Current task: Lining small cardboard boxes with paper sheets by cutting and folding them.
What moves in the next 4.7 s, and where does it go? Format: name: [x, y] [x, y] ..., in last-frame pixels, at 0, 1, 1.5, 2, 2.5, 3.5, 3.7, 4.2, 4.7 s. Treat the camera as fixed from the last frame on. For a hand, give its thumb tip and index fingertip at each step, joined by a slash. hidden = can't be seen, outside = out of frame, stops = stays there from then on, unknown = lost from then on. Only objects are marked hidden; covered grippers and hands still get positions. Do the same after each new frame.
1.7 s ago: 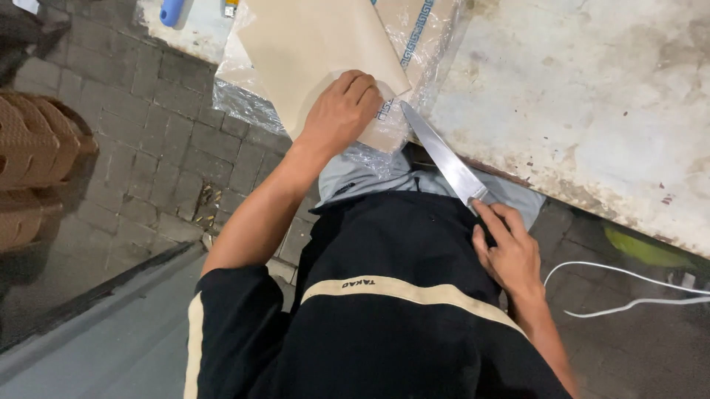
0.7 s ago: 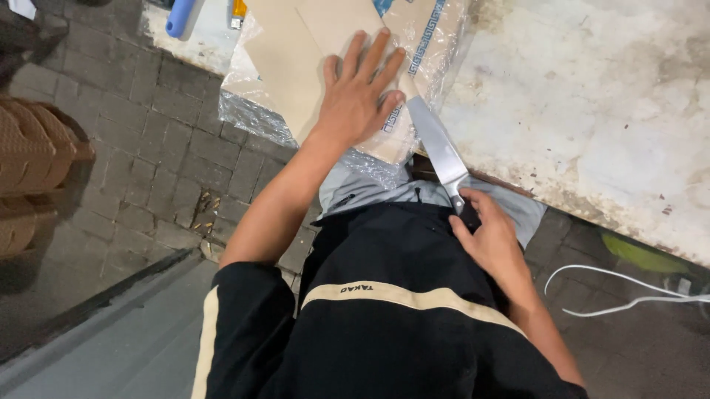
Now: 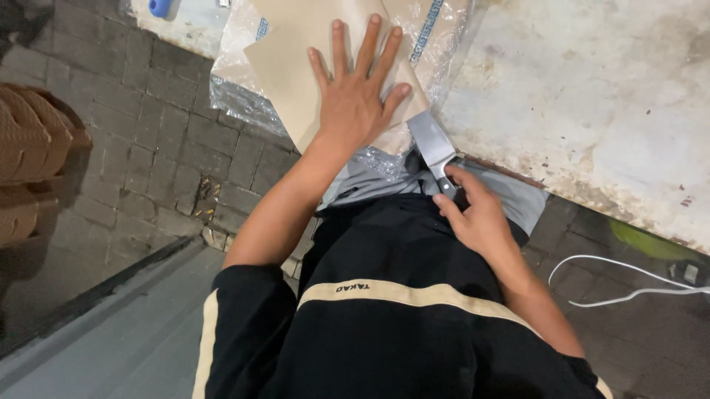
chef's knife with black handle: [430, 140] [433, 128] [425, 118] [433, 122] [436, 136] [417, 69] [444, 55] [563, 73] [593, 73]
beige paper sheet: [305, 78] [303, 54] [295, 55] [295, 60] [301, 73] [296, 64] [292, 71] [302, 106] [400, 114]
small rectangular paper liner: [375, 69] [373, 56] [366, 58] [367, 62] [368, 70] [366, 65] [366, 75] [367, 77] [385, 23]
left hand: [410, 86]/[397, 34] [410, 92]/[389, 31] [413, 95]/[394, 32] [412, 102]/[399, 38] [408, 91]/[385, 21] [410, 91]/[386, 20] [406, 90]/[386, 20] [374, 82]/outside outside
right hand: [441, 197]/[447, 170] [441, 185]/[447, 160] [434, 173]/[441, 147] [439, 178]/[446, 150] [443, 192]/[450, 166] [425, 143]/[434, 114] [448, 134]/[460, 106] [545, 146]/[569, 117] [565, 140]/[600, 111]

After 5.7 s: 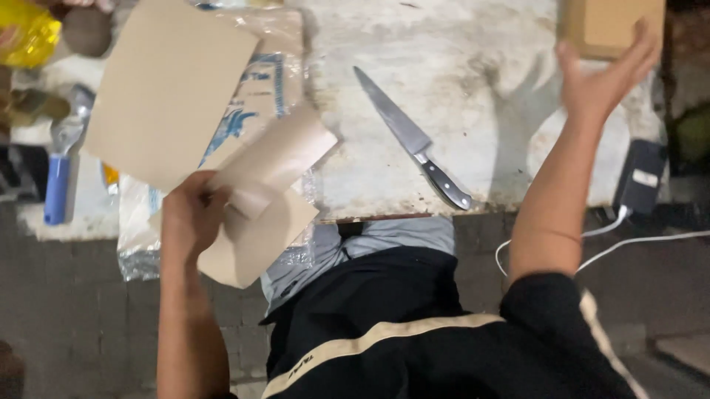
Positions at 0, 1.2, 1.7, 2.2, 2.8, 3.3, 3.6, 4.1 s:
small rectangular paper liner: [275, 157] [259, 169] [259, 169] [293, 138] [278, 142] [377, 175] [376, 181] [371, 184]
small brown cardboard box: [610, 24] [391, 162] [372, 149] [370, 140] [368, 139] [381, 136] [381, 139] [376, 145]
left hand: [224, 191]/[225, 180] [380, 226]/[391, 157] [308, 74]/[338, 83] [296, 148]/[253, 108] [245, 143]/[238, 141] [364, 156]/[360, 145] [364, 154]/[360, 149] [351, 229]/[336, 208]
right hand: [560, 51]/[633, 33] [383, 229]/[433, 165] [396, 212]/[417, 178] [402, 206]/[410, 185] [400, 207]/[409, 186] [413, 216]/[429, 205] [391, 219]/[408, 192] [394, 215]/[409, 196]

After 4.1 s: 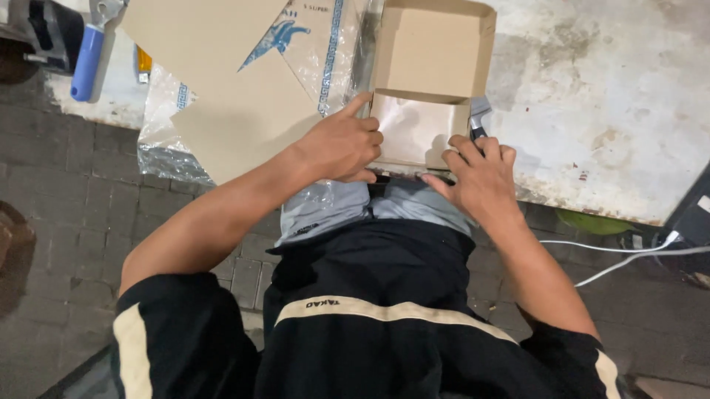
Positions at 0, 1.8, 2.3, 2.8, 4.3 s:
beige paper sheet: [244, 124] [244, 124] [243, 121] [248, 125] [275, 124]
small brown cardboard box: [425, 98] [422, 72] hidden hidden hidden
left hand: [375, 179]/[365, 154] [375, 126]/[383, 106] [298, 193]/[281, 158] [282, 194]/[276, 161] [251, 180]/[254, 174]
right hand: [425, 176]/[447, 159] [473, 97]/[499, 80] outside unknown

